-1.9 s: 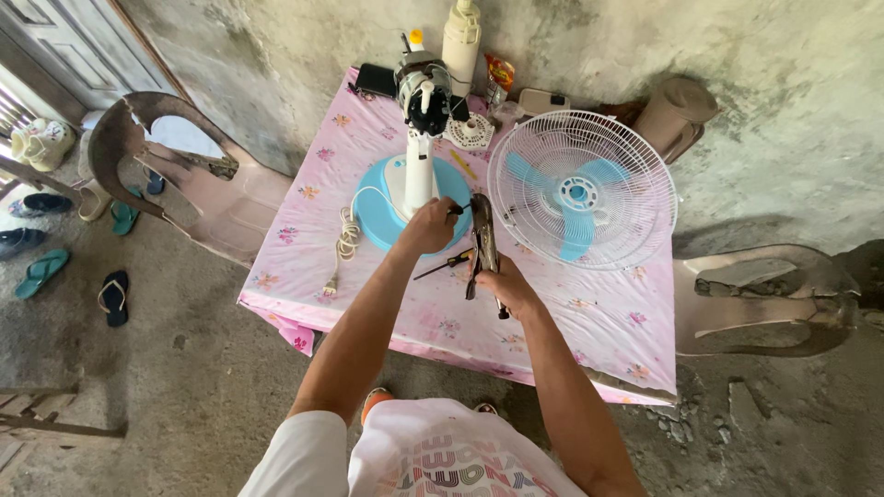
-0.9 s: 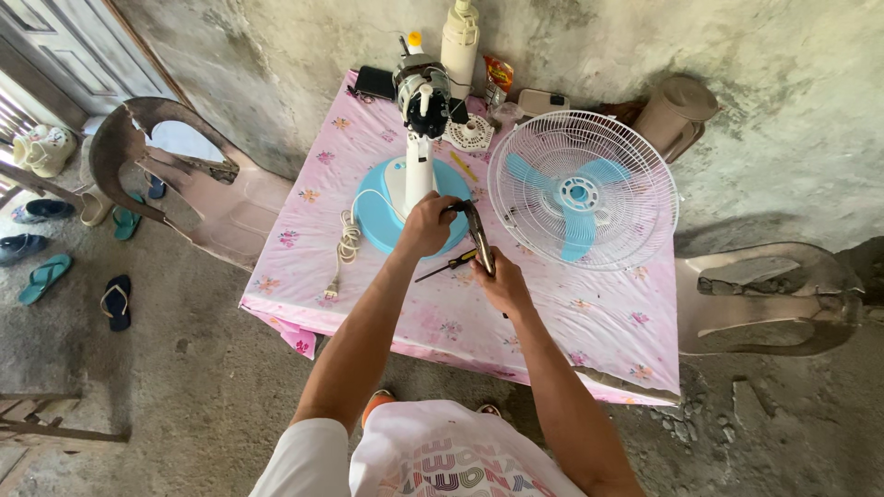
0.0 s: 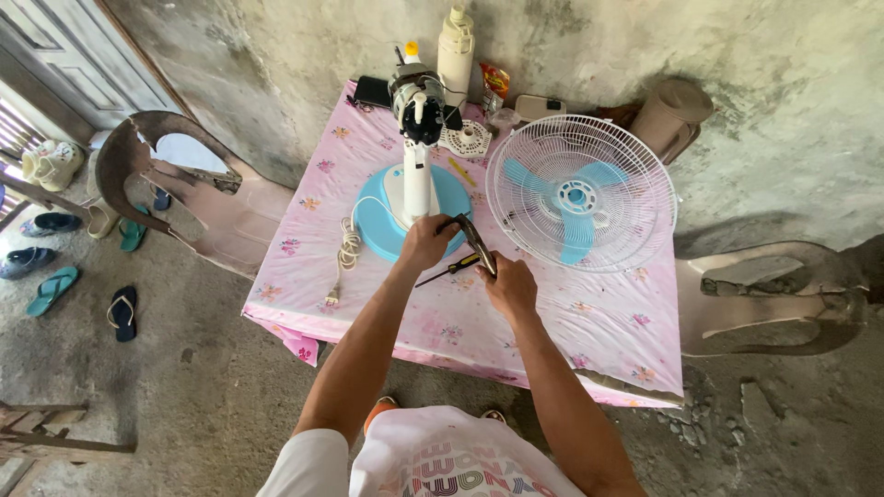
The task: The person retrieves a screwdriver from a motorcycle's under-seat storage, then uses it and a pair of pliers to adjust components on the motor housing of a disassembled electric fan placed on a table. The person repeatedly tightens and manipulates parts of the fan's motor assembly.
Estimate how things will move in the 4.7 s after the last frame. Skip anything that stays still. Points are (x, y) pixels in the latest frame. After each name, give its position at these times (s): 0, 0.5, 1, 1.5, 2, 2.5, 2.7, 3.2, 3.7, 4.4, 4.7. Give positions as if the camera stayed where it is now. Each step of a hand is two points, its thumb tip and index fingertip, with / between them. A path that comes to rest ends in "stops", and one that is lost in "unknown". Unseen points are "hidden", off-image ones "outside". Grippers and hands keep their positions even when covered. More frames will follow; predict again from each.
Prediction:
metal locking pliers: (477, 246) (481, 245) (477, 248) (481, 240) (434, 203) (443, 204) (442, 207) (473, 233) (485, 243) (478, 249) (478, 251)
small black screwdriver bit tool: (446, 225) (452, 226) (446, 222) (456, 222) (398, 207) (405, 206) (404, 206) (453, 206) (453, 208) (442, 220) (443, 225)
left hand: (456, 223)/(454, 225) (460, 224)/(464, 240) (459, 214)/(446, 223) (462, 228)/(473, 244) (408, 200)/(419, 197) (415, 203)/(426, 200) (414, 198)/(427, 198) (456, 212)/(467, 214) (456, 219)/(446, 218) (452, 230)/(455, 220) (452, 231)/(451, 228)
right hand: (476, 268)/(486, 264) (482, 267)/(492, 267) (470, 273)/(471, 273) (468, 248)/(469, 253) (484, 242)/(489, 233) (499, 230)/(497, 253) (497, 234)/(484, 264) (474, 277)/(463, 249) (485, 285)/(473, 256) (488, 286)/(476, 255) (477, 276)/(484, 273)

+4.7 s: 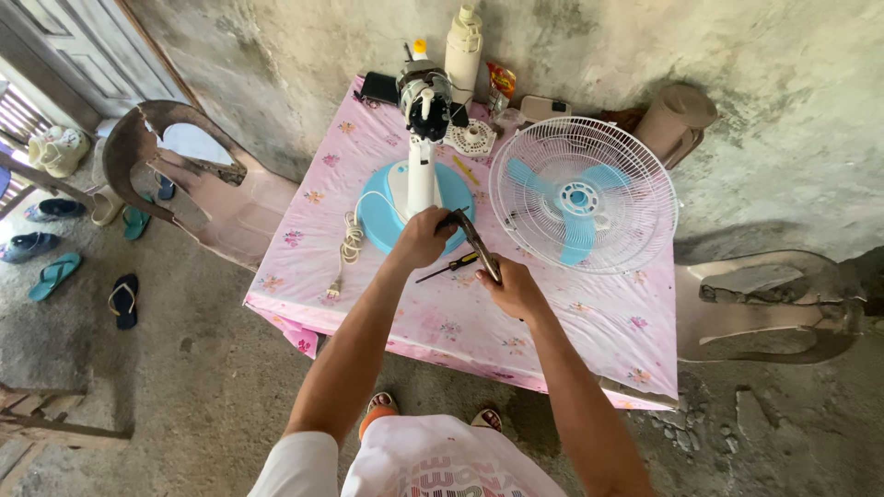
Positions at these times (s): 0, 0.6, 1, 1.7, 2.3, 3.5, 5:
metal locking pliers: (479, 248) (481, 250) (505, 232) (463, 217) (424, 216) (415, 195) (535, 144)
small black screwdriver bit tool: (446, 221) (451, 226) (474, 195) (411, 193) (362, 185) (377, 162) hidden
left hand: (455, 227)/(454, 224) (460, 234)/(460, 225) (485, 257)/(475, 214) (489, 223)/(493, 227) (442, 210)/(435, 217) (441, 192)/(426, 198) (463, 162)/(409, 116)
right hand: (478, 273)/(484, 271) (477, 270)/(490, 281) (491, 249)/(492, 263) (512, 252)/(508, 245) (462, 266)/(463, 291) (423, 262)/(432, 228) (499, 164)/(506, 172)

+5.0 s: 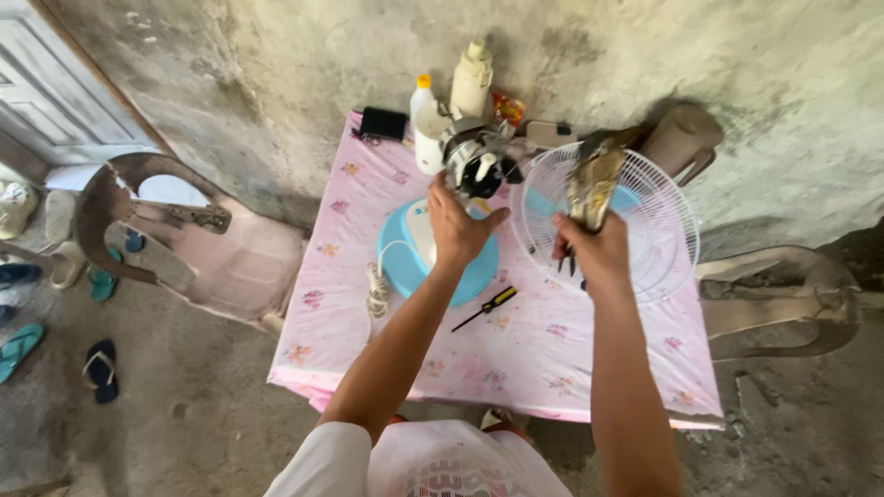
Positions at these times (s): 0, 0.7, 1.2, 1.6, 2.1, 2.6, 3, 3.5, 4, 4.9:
metal locking pliers: (593, 193) (577, 177) (523, 207) (523, 202) (521, 205) (524, 217) (529, 220) (532, 221) (535, 221) (542, 202)
small black screwdriver bit tool: hidden (529, 183) (481, 243) (479, 232) (468, 227) (471, 239) (477, 241) (478, 246) (478, 246) (496, 246)
white fan body with blue base and exposed motor: (454, 214) (449, 219) (461, 241) (467, 242) (455, 233) (447, 233) (448, 223) stops
left hand: (505, 212)/(443, 171) (455, 198)/(427, 171) (423, 217)/(406, 167) (477, 190)/(472, 164) (449, 173)/(449, 157) (468, 189)/(462, 154) (469, 205)/(463, 147) (469, 242)/(463, 144) (461, 268)/(466, 144) (483, 255)/(472, 152)
right hand: (556, 217)/(563, 223) (576, 197)/(582, 187) (538, 214)/(542, 205) (533, 211)/(540, 202) (535, 221)/(544, 213) (538, 232)/(546, 218) (542, 235)/(550, 222) (544, 240)/(554, 227) (549, 241)/(560, 229) (570, 210)/(577, 193)

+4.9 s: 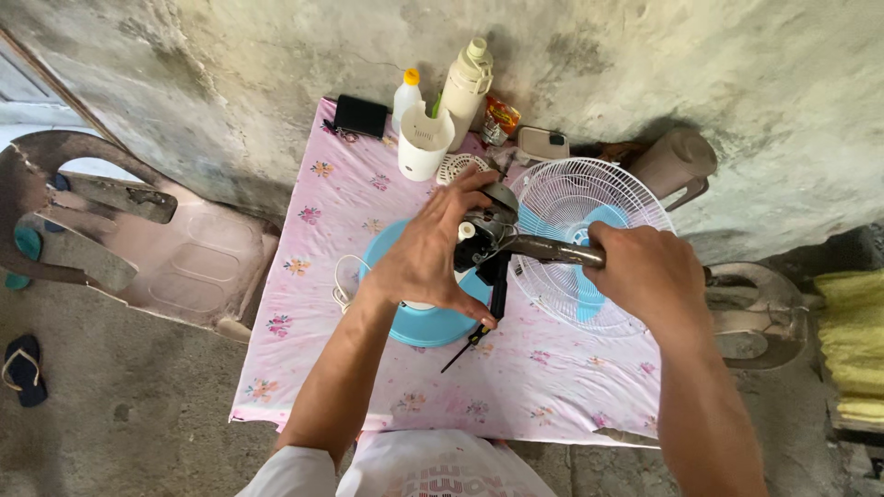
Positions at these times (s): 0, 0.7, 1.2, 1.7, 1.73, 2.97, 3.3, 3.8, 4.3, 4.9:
metal locking pliers: (557, 251) (561, 254) (551, 276) (546, 273) (546, 274) (551, 261) (552, 260) (552, 261) (548, 266) (554, 261)
left hand: (492, 321)/(494, 202) (491, 300)/(496, 206) (481, 328)/(492, 195) (486, 324)/(496, 194) (486, 324)/(495, 194) (488, 338)/(501, 206) (478, 313)/(504, 222) (479, 302)/(483, 218) (478, 317)/(483, 218) (486, 324)/(485, 221)
right hand: (589, 267)/(597, 247) (581, 279)/(594, 264) (563, 286)/(578, 274) (559, 287)/(574, 278) (559, 287)/(574, 279) (570, 276)/(581, 263) (571, 274)/(582, 260) (570, 276)/(581, 263) (564, 284)/(574, 269) (574, 283)/(584, 260)

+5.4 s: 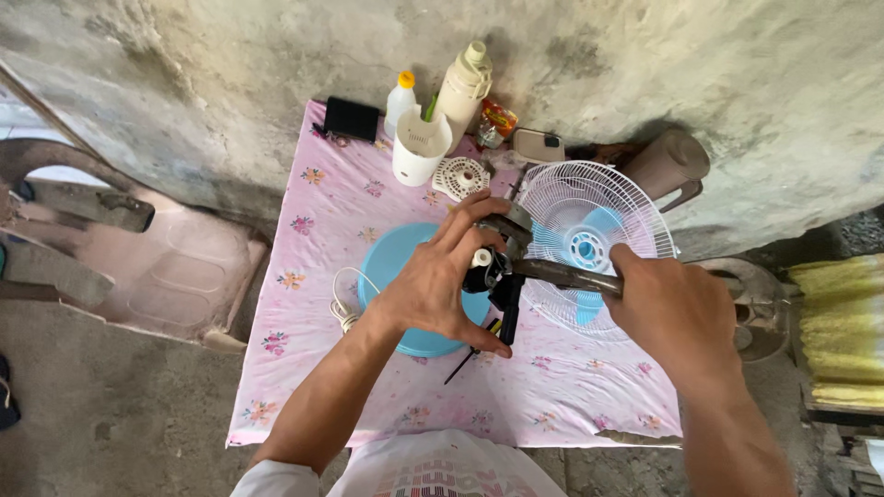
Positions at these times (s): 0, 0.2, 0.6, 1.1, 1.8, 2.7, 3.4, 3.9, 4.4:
metal locking pliers: (570, 277) (570, 278) (574, 283) (575, 284) (576, 270) (553, 272) (528, 279) (533, 318) (502, 325)
small black screwdriver bit tool: (510, 316) (509, 317) (514, 325) (515, 328) (518, 316) (509, 307) (495, 305) (505, 330) (465, 324)
white fan body with blue base and exposed motor: (450, 279) (452, 279) (452, 278) (454, 277) (454, 285) (459, 286) (471, 288) (478, 308) (472, 301)
left hand: (507, 344)/(502, 249) (507, 343)/(503, 250) (507, 355)/(505, 255) (508, 355)/(504, 252) (515, 343)/(506, 250) (521, 342)/(507, 249) (515, 345)/(500, 251) (508, 326)/(487, 252) (484, 332)/(473, 338)
right hand: (611, 292)/(624, 271) (612, 295)/(620, 274) (614, 299)/(622, 281) (611, 303)/(623, 282) (632, 283)/(623, 257) (571, 291)/(577, 276) (523, 301)/(522, 279) (524, 338)/(529, 329) (503, 346)/(515, 340)

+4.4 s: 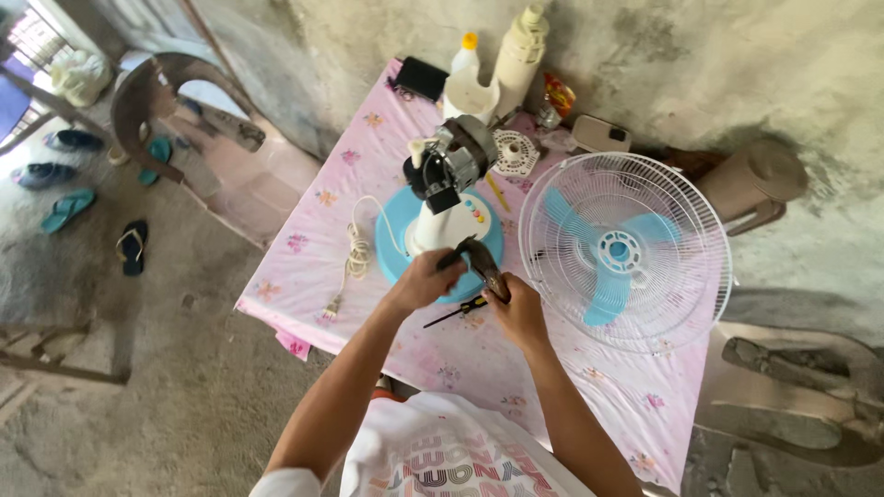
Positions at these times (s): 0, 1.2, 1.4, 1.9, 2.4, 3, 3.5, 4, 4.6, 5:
metal locking pliers: (488, 271) (511, 301) (511, 303) (507, 302) (507, 308) (520, 302) (500, 271) (498, 290) (510, 306) (523, 311)
small black screwdriver bit tool: (450, 257) (485, 272) (488, 271) (480, 270) (481, 276) (502, 282) (515, 234) (514, 253) (528, 266) (536, 267)
left hand: (462, 266)/(455, 272) (498, 273)/(493, 286) (502, 272)/(494, 284) (494, 275)/(485, 283) (493, 279)/(489, 293) (500, 297)/(493, 282) (487, 288)/(487, 303) (484, 307)/(479, 332) (495, 323)/(493, 347) (512, 329)/(513, 352)
right hand: (483, 290)/(498, 290) (513, 335)/(516, 331) (509, 338)/(516, 333) (514, 345)/(517, 337) (514, 351)/(520, 344) (516, 335)/(521, 335) (485, 314)/(479, 316) (479, 332)/(474, 332) (486, 353)/(485, 346) (507, 355)/(504, 349)

